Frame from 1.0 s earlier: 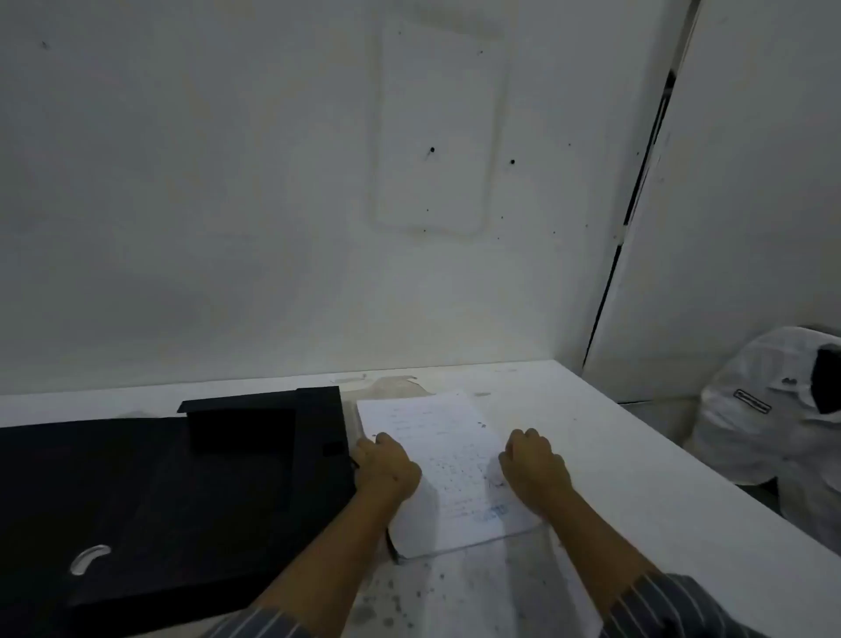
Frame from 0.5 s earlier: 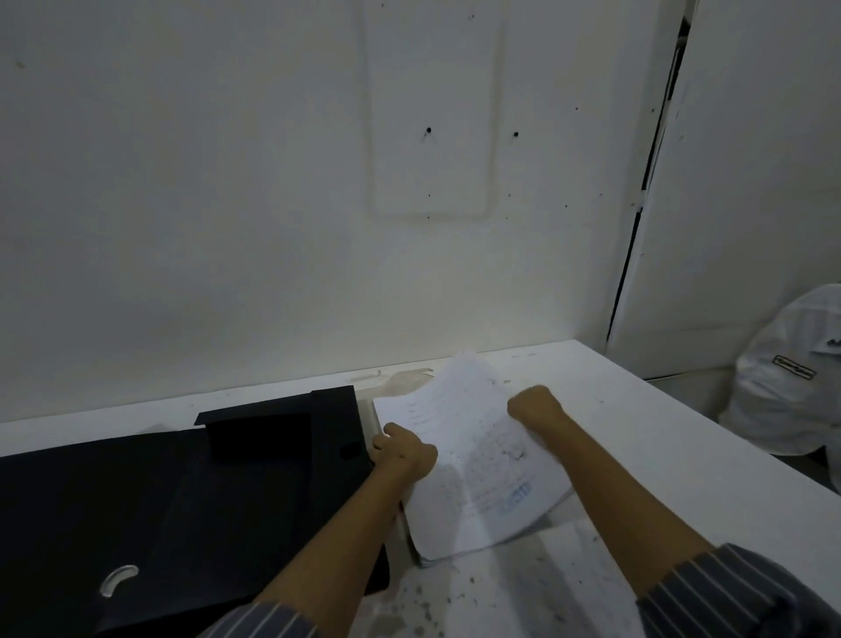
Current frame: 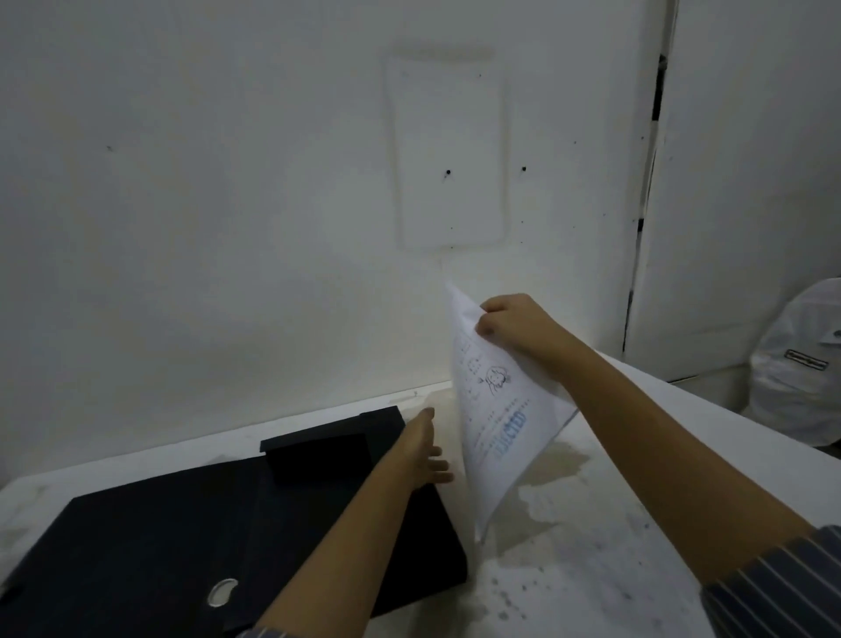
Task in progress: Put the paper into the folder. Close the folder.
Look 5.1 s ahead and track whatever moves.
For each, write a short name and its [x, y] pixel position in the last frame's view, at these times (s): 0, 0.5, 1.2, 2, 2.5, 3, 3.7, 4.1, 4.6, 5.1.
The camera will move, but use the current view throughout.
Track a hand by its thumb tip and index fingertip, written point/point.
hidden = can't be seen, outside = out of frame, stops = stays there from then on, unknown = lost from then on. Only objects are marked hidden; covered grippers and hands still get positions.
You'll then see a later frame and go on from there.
white handwritten paper stack: [499, 401] [249, 434] [70, 604] [191, 558] [295, 529] [314, 513] stops
black box folder: [269, 524] [269, 524] [269, 524] [269, 524] [269, 524] [269, 524] [269, 542] [250, 548] [237, 547] [231, 539]
left hand: [434, 409]/[432, 430] [206, 462]/[220, 460] outside [124, 550]/[114, 534] [247, 528]/[250, 530] [255, 537]/[253, 515] outside outside outside outside
right hand: [483, 327]/[478, 334] [301, 370]/[309, 384] [240, 491]/[248, 490] [353, 499]/[378, 460] [353, 491]/[379, 455] [345, 494]/[368, 465] outside outside outside outside

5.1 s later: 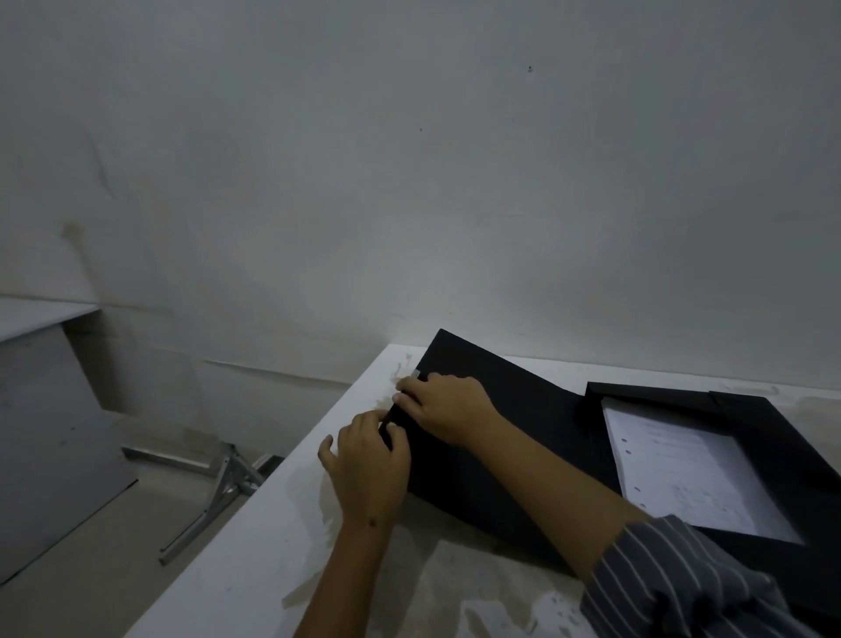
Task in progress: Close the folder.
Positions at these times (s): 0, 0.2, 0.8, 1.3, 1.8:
black box folder: [631, 474] [626, 464] [805, 501] [826, 513] [793, 515]
left hand: [388, 424]/[389, 423] [385, 392]/[389, 387] [640, 363]/[630, 335] outside/[823, 457] outside/[821, 490]
right hand: [397, 393]/[403, 384] [402, 371]/[418, 371] [649, 292]/[622, 293] outside [831, 498]/[820, 459]

